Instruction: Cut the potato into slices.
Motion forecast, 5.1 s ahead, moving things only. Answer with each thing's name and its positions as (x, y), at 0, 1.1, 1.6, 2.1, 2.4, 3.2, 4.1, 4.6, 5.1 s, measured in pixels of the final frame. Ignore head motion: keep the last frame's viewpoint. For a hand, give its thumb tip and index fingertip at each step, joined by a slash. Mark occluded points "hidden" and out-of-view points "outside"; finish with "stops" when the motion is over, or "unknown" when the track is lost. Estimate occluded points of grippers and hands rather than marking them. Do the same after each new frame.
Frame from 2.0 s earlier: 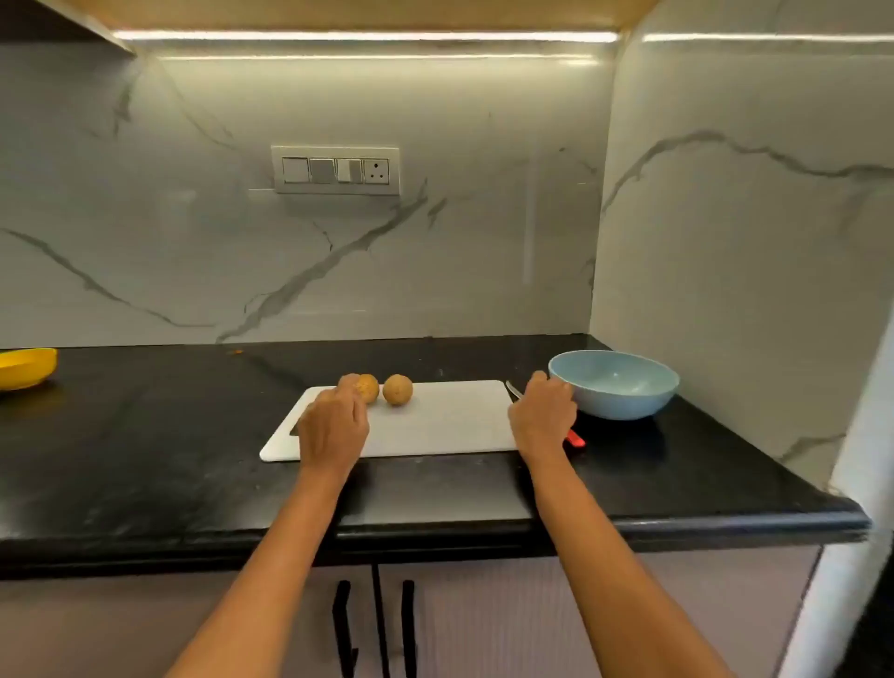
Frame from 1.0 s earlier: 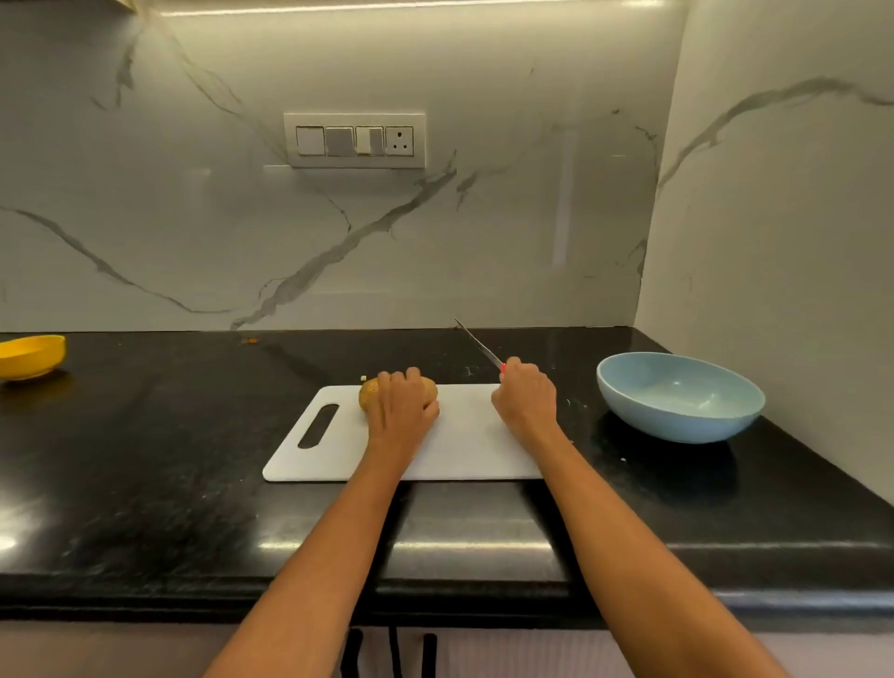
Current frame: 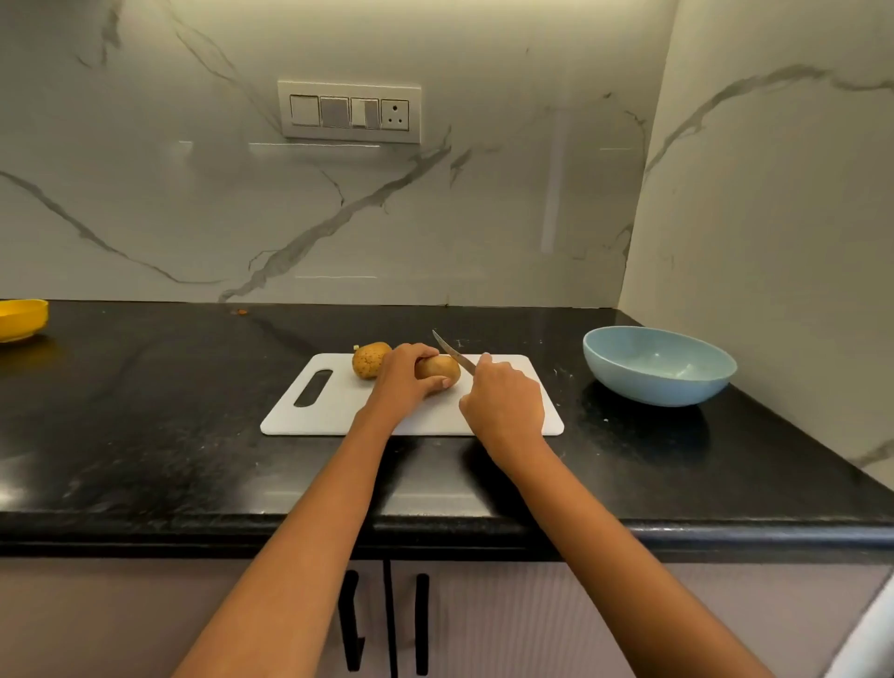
knife with red handle: (467, 363) hidden (501, 359) (468, 363) (459, 360) (454, 367) (498, 362) (467, 364) (458, 364)
right hand: (478, 377)/(482, 366) (469, 382)/(465, 381) (508, 374)/(513, 370) (477, 374)/(483, 368) (462, 369)/(471, 365) (465, 380)/(465, 377) (506, 379)/(513, 380) (472, 383)/(476, 381) (458, 386)/(464, 381)

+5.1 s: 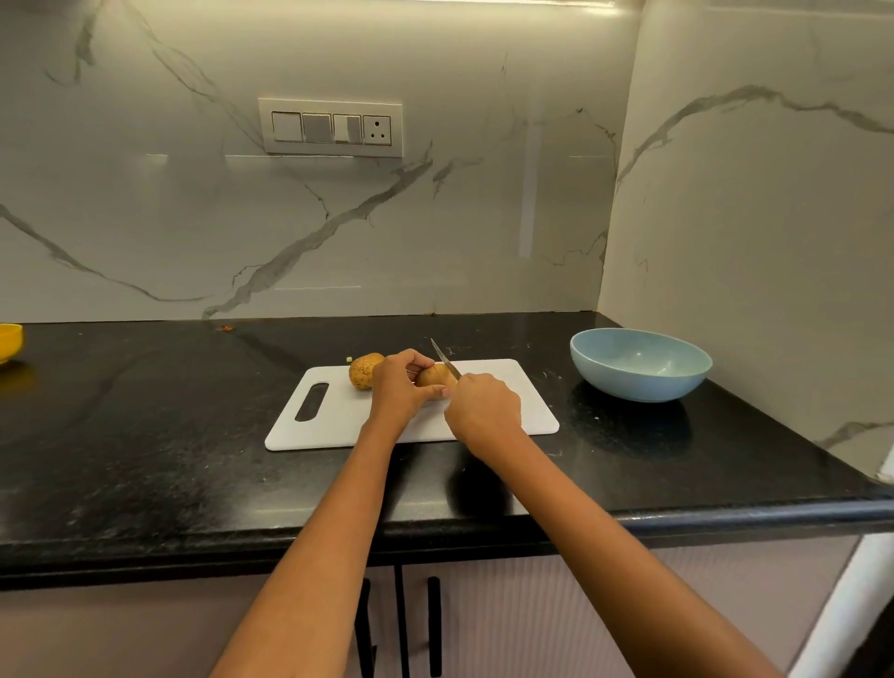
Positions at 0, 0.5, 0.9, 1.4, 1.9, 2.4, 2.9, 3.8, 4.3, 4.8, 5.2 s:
knife with red handle: (455, 372) (451, 375) (457, 386) (481, 378) (463, 373) (458, 372) (455, 375) (471, 403) (462, 368) stops
right hand: (457, 393)/(462, 388) (459, 395)/(461, 393) (462, 404)/(465, 395) (492, 395)/(494, 392) (472, 394)/(477, 391) (463, 389)/(470, 380) (462, 394)/(466, 386) (485, 421)/(487, 411) (467, 384)/(473, 384) (463, 392)/(468, 389) (462, 391)/(469, 386)

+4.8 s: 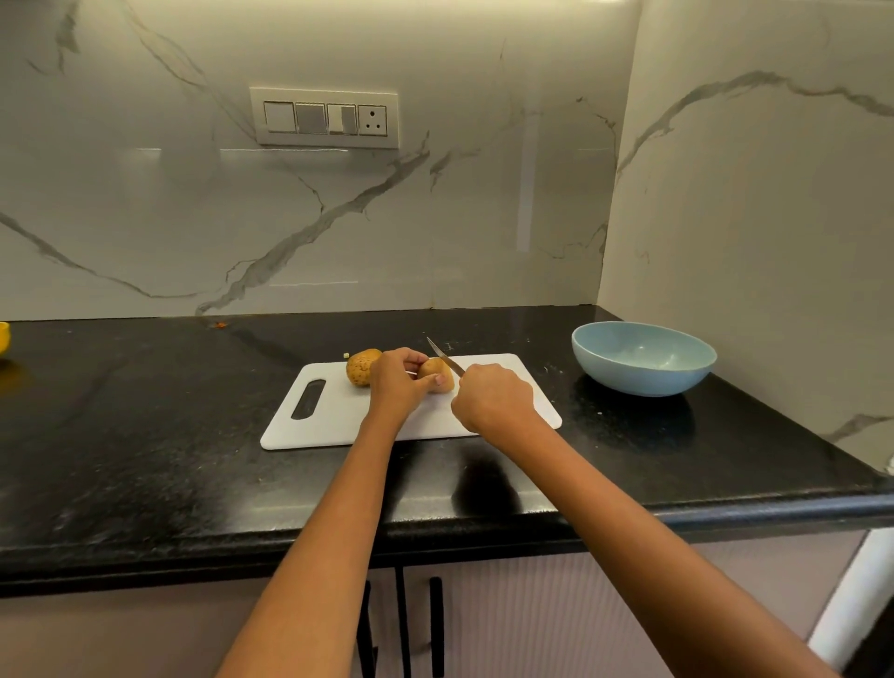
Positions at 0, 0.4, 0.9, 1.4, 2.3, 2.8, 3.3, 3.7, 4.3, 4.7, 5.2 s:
knife with red handle: (457, 368) (457, 367) (456, 368) (459, 379) (481, 391) (458, 368) (453, 368) (456, 376) (458, 392) (480, 378) (469, 315)
right hand: (464, 387)/(468, 384) (462, 387)/(469, 381) (462, 387)/(469, 381) (467, 402)/(472, 391) (494, 412)/(498, 407) (465, 386)/(473, 386) (456, 389)/(464, 381) (462, 396)/(467, 390) (466, 410)/(473, 397) (493, 392)/(498, 394) (475, 323)/(475, 347)

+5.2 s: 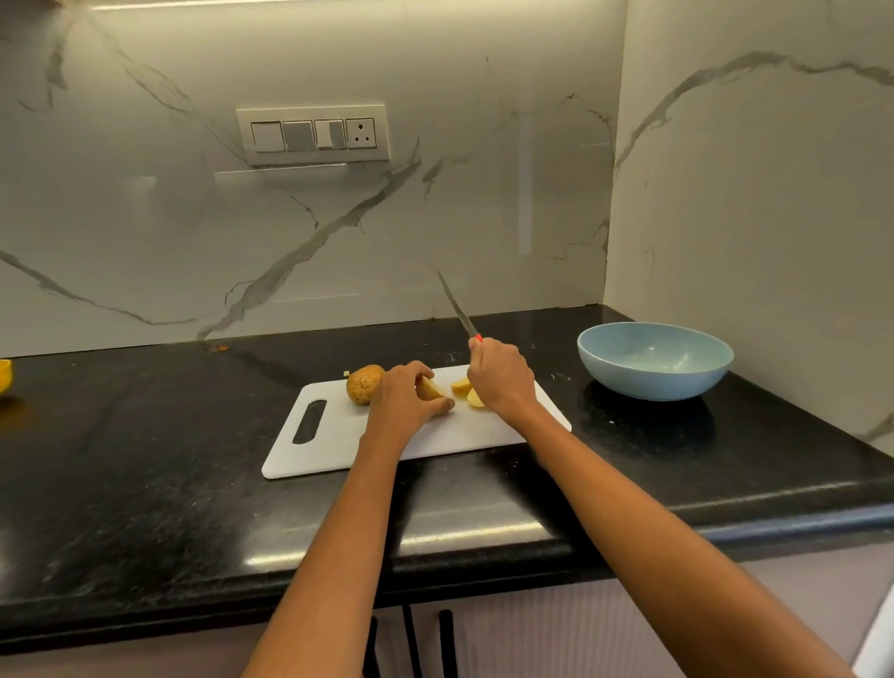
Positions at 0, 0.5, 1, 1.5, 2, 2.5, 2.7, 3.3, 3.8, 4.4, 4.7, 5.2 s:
knife with red handle: (468, 326) (487, 326) (482, 323) (491, 321) (482, 326) (481, 331) (481, 330) (466, 383) (455, 390) (455, 410) (460, 412) (453, 388)
left hand: (451, 396)/(431, 367) (460, 398)/(433, 370) (449, 388)/(448, 381) (448, 401)/(432, 377) (450, 392)/(426, 369) (443, 398)/(418, 368) (448, 392)/(431, 374) (434, 398)/(420, 372) stops
right hand: (474, 334)/(476, 359) (492, 340)/(495, 369) (485, 332)/(487, 360) (495, 329)/(489, 359) (489, 334)/(487, 364) (487, 338)/(487, 368) (487, 337)/(487, 368) (477, 392)/(480, 404) (470, 404)/(473, 406) (474, 426)/(473, 414) (477, 426)/(474, 407) (470, 400)/(482, 422)

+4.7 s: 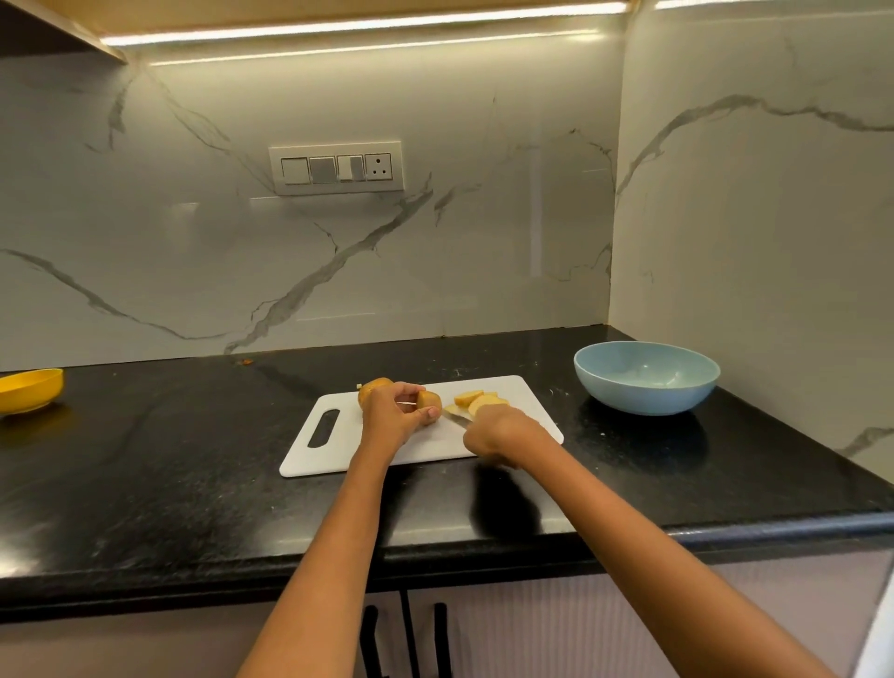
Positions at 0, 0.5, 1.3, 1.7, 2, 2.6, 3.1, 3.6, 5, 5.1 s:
knife with red handle: (460, 421) (452, 398) (452, 426) (471, 395) (448, 397) (441, 396) (441, 418) (456, 390) (439, 408) (439, 413)
right hand: (474, 433)/(474, 417) (467, 409)/(478, 430) (459, 442)/(468, 442) (488, 407)/(495, 427) (458, 410)/(469, 431) (447, 412)/(460, 430) (450, 428)/(459, 433) (469, 402)/(479, 419) (450, 417)/(462, 434) (457, 427)/(468, 445)

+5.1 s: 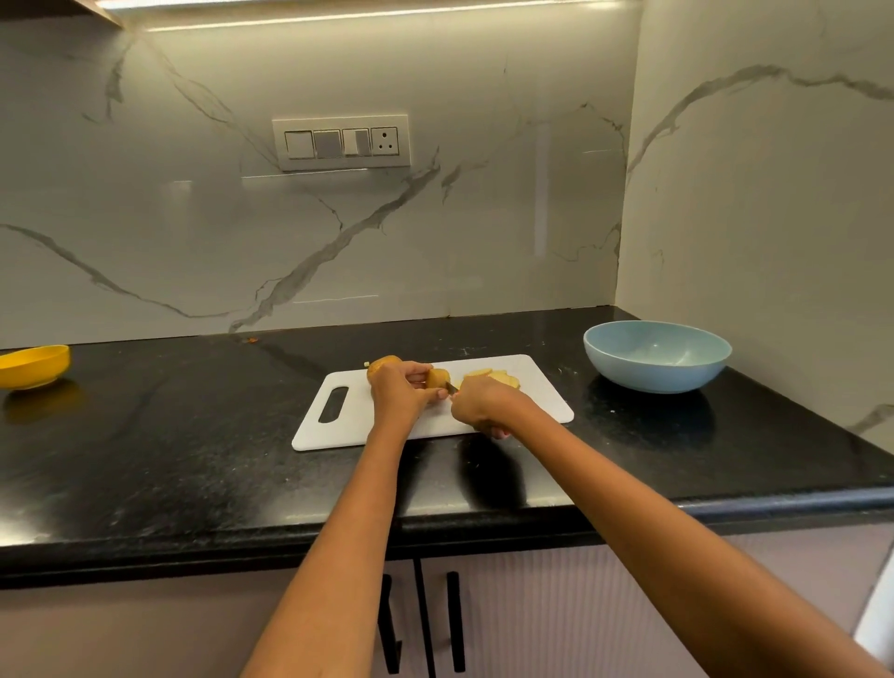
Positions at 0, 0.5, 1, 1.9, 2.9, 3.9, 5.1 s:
knife with red handle: (451, 389) (474, 396) (454, 375) (441, 376) (449, 390) (527, 331) (522, 319)
left hand: (444, 394)/(427, 369) (444, 391)/(426, 369) (443, 392)/(425, 370) (442, 394)/(425, 374) (433, 368)/(431, 366) (456, 390)/(438, 364) (394, 362)/(378, 341)
right hand: (468, 403)/(480, 421) (486, 408)/(498, 427) (465, 387)/(472, 395) (458, 395)/(462, 407) (465, 407)/(468, 411) (531, 335)/(531, 355) (521, 346)/(522, 341)

